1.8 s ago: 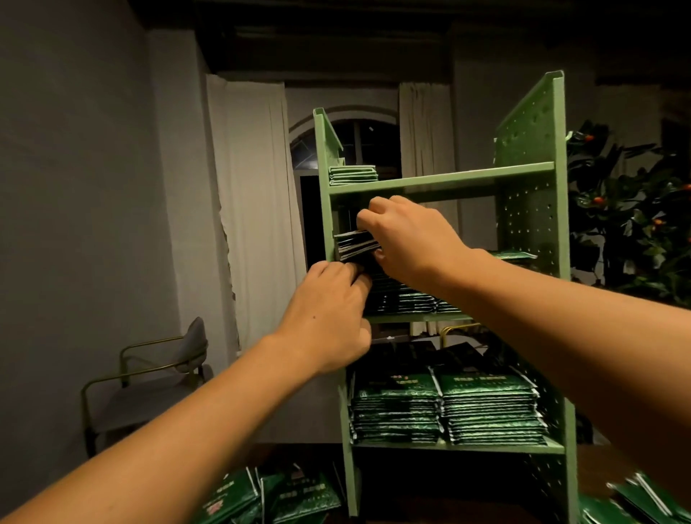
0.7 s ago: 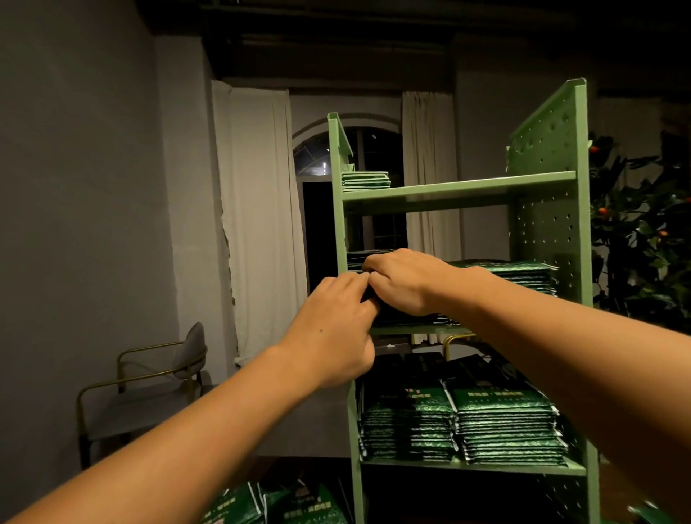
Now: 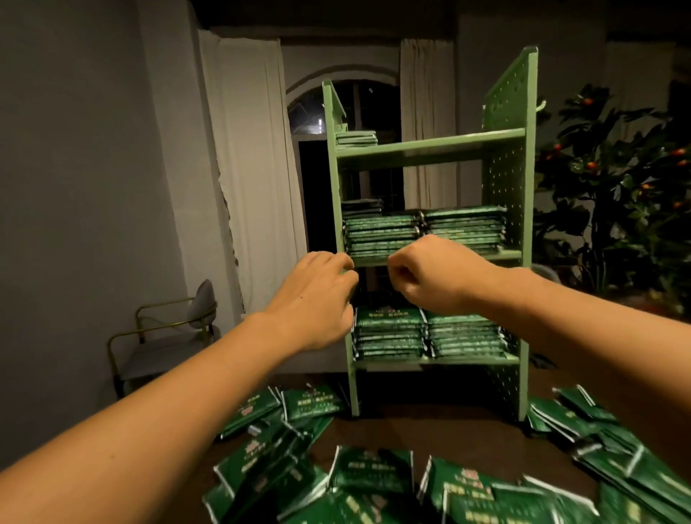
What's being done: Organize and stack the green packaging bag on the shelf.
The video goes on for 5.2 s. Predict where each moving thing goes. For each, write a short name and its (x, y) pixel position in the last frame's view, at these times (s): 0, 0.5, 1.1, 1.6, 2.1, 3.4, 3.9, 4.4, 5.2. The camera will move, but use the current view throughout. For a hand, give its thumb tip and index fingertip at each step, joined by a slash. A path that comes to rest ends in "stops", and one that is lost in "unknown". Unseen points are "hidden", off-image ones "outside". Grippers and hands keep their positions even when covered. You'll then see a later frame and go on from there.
stack of green packets: (373, 471) (373, 471) (450, 497) (445, 465) (447, 490) (430, 461) (412, 473) (410, 471) (440, 489)
left hand: (351, 296)/(347, 294) (424, 439)/(415, 441) (432, 479)/(420, 457) (428, 463)/(386, 420) (432, 475)/(435, 463) (407, 460)/(407, 446) (401, 454)/(395, 445) (402, 454)/(391, 442) (416, 468)/(430, 467)
right hand: (400, 276)/(407, 286) (477, 457)/(472, 455) (442, 505)/(469, 465) (457, 463)/(451, 446) (456, 475)/(449, 450) (469, 451)/(472, 454) outside outside/(433, 523) (463, 492)/(442, 464)

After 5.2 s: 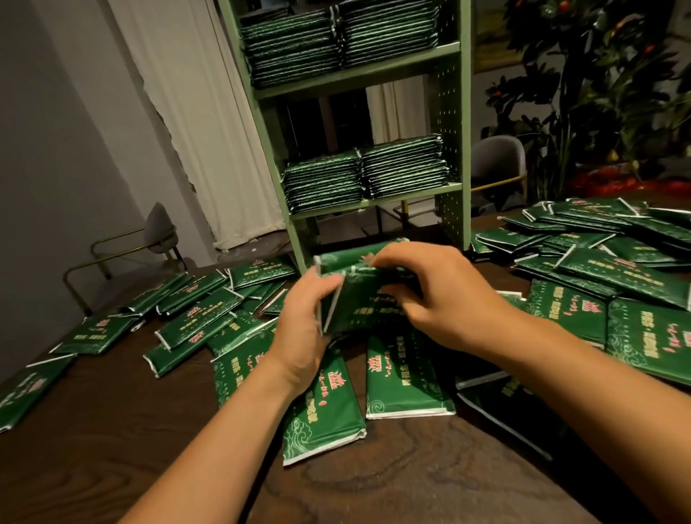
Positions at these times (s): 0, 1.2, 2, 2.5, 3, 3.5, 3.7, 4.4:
stack of green packets: (365, 286) (373, 309) (374, 271) (369, 196) (378, 99) (372, 4) outside outside
left hand: (342, 275)/(359, 276) (355, 319)/(350, 280) (358, 311)/(349, 264) (356, 241)/(343, 204) (361, 120)/(352, 90) (337, 4)/(337, 14) outside outside
right hand: (390, 288)/(368, 266) (395, 310)/(383, 266) (401, 274)/(394, 246) (391, 194)/(389, 156) (392, 79)/(399, 60) outside outside outside

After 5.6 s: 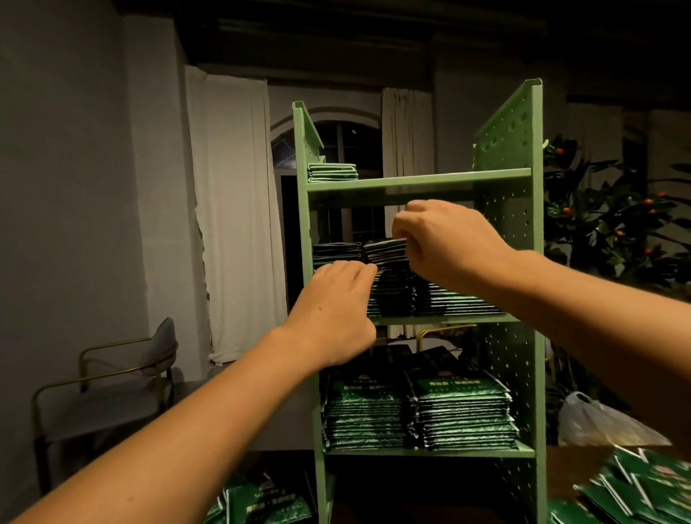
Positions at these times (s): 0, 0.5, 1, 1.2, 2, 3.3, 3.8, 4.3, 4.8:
left hand: (362, 311)/(374, 267) (364, 320)/(375, 273) (370, 319)/(375, 256) (364, 320)/(368, 254) outside outside outside outside outside
right hand: (403, 234)/(391, 229) (381, 261)/(385, 267) (396, 260)/(400, 266) (411, 274)/(419, 284) outside outside outside outside outside

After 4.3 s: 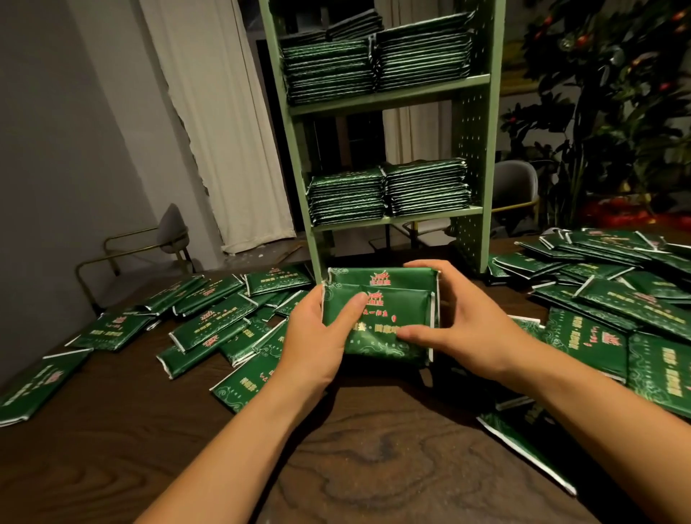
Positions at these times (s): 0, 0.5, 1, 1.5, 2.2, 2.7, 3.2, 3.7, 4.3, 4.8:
stack of green packets: (380, 316) (278, 269) (264, 281) (278, 286) (348, 306) (357, 311) (367, 337) (366, 337) (383, 260) (399, 166)
left hand: (364, 296)/(360, 286) (272, 268)/(279, 277) (258, 268)/(261, 284) (265, 274)/(264, 290) (334, 297)/(340, 294) (332, 299)/(341, 297) (332, 283)/(348, 301) (360, 326)/(341, 298) (379, 281)/(355, 249) (379, 198)/(369, 163)
right hand: (396, 332)/(400, 277) (372, 333)/(378, 309) (243, 420)/(291, 334) (281, 376)/(334, 344) (398, 326)/(387, 308) (405, 325)/(411, 274) (361, 348)/(382, 295) (384, 343)/(375, 296) (414, 267)/(406, 230) (437, 172)/(422, 119)

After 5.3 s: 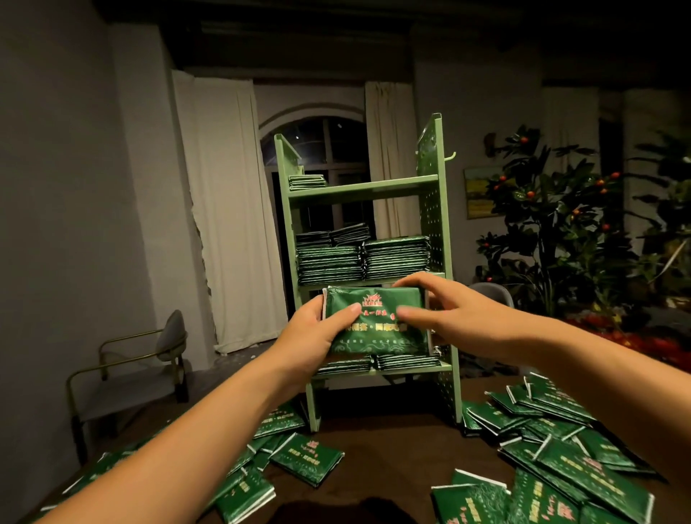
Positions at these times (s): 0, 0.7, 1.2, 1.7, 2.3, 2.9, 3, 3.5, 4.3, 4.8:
stack of green packets: (376, 321) (393, 276) (412, 206) (392, 219) (388, 228) stops
left hand: (359, 306)/(361, 303) (387, 251)/(388, 268) (374, 246)/(371, 232) (383, 261)/(376, 250) (377, 265)/(375, 245) (377, 268)/(383, 235) (378, 268)/(383, 232) (345, 278)/(355, 250) (167, 407)/(176, 381) (45, 516)/(77, 473)
right hand: (398, 308)/(387, 290) (434, 275)/(413, 255) (435, 218)/(429, 192) (405, 221)/(394, 199) (392, 216)/(387, 212) (380, 236)/(393, 251) (380, 235)/(390, 249) (365, 261)/(372, 266) (206, 418)/(221, 383) (187, 459)/(200, 428)

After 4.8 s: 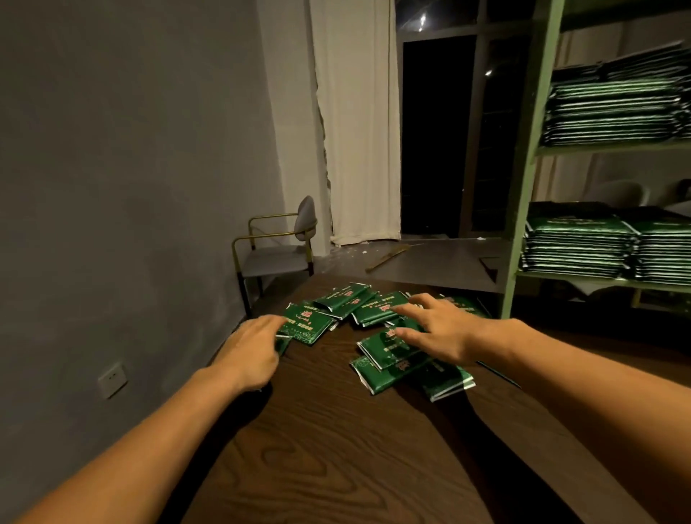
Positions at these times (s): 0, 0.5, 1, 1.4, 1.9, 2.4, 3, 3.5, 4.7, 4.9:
green packet: (272, 348) (332, 371) (320, 379) (320, 379) (320, 379) (320, 379) outside (610, 507) hidden hidden
pile of green packets: (391, 348) (391, 353) (389, 346) (387, 358) (403, 379) (444, 394) (526, 399) (554, 401) (537, 383) (537, 383)
left hand: (269, 344)/(283, 316) (334, 350)/(319, 326) (351, 309)/(337, 276) (368, 327)/(361, 303) (390, 353)/(374, 327) (430, 367)/(399, 342) (585, 433)/(530, 383) (585, 403)/(554, 407) (371, 317)/(359, 293) (371, 308)/(356, 287)
right hand: (390, 329)/(390, 302) (394, 331)/(401, 298) (388, 339)/(395, 295) (386, 347)/(394, 310) (407, 380)/(416, 340) (451, 478)/(453, 375) (574, 442)/(572, 390) (659, 450)/(640, 414) (389, 335)/(392, 301) (382, 331)/(385, 309)

